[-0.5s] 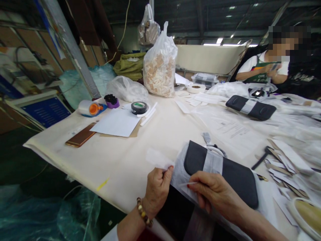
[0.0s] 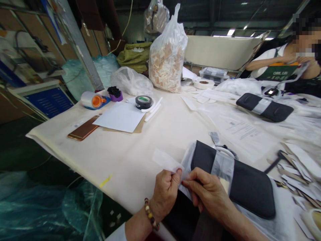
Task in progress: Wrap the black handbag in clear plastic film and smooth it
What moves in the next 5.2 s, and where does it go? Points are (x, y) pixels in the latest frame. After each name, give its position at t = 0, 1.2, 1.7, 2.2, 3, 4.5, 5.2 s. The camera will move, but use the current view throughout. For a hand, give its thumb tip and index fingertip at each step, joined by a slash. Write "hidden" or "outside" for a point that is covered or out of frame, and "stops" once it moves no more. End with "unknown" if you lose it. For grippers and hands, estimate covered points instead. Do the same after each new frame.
translucent plastic film: (187, 182) (199, 198) (208, 198) (213, 204) (208, 198) (215, 204) (224, 211)
left hand: (178, 171)/(178, 184) (188, 191)/(197, 192) (202, 200)/(202, 203) (201, 201)/(200, 200) (195, 178)/(196, 183) (196, 181)/(195, 188) (218, 199)/(217, 203)
right hand: (184, 179)/(189, 187) (189, 175)/(186, 176) (188, 172)/(187, 175) (224, 211)/(231, 223) (218, 207)/(225, 215) (229, 212)/(241, 228) (223, 205)/(232, 216)

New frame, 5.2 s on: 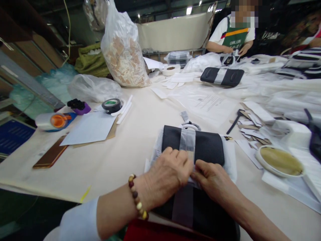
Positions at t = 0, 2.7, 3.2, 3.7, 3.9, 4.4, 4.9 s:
small piece of clear tape: hidden hidden hidden (210, 182) (205, 175) (196, 172) hidden

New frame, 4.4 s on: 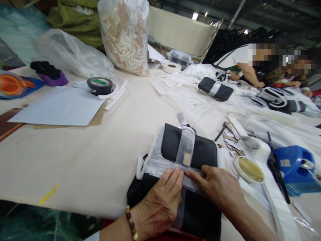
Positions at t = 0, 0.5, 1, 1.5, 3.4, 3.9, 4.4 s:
small piece of clear tape: hidden hidden hidden hidden (316, 198) (308, 204) (196, 186)
right hand: (190, 170)/(203, 183) (200, 173)/(204, 182) (203, 174)/(210, 177) (217, 191)/(211, 180) outside/(314, 197) (318, 203)/(311, 205) (199, 188)/(201, 198)

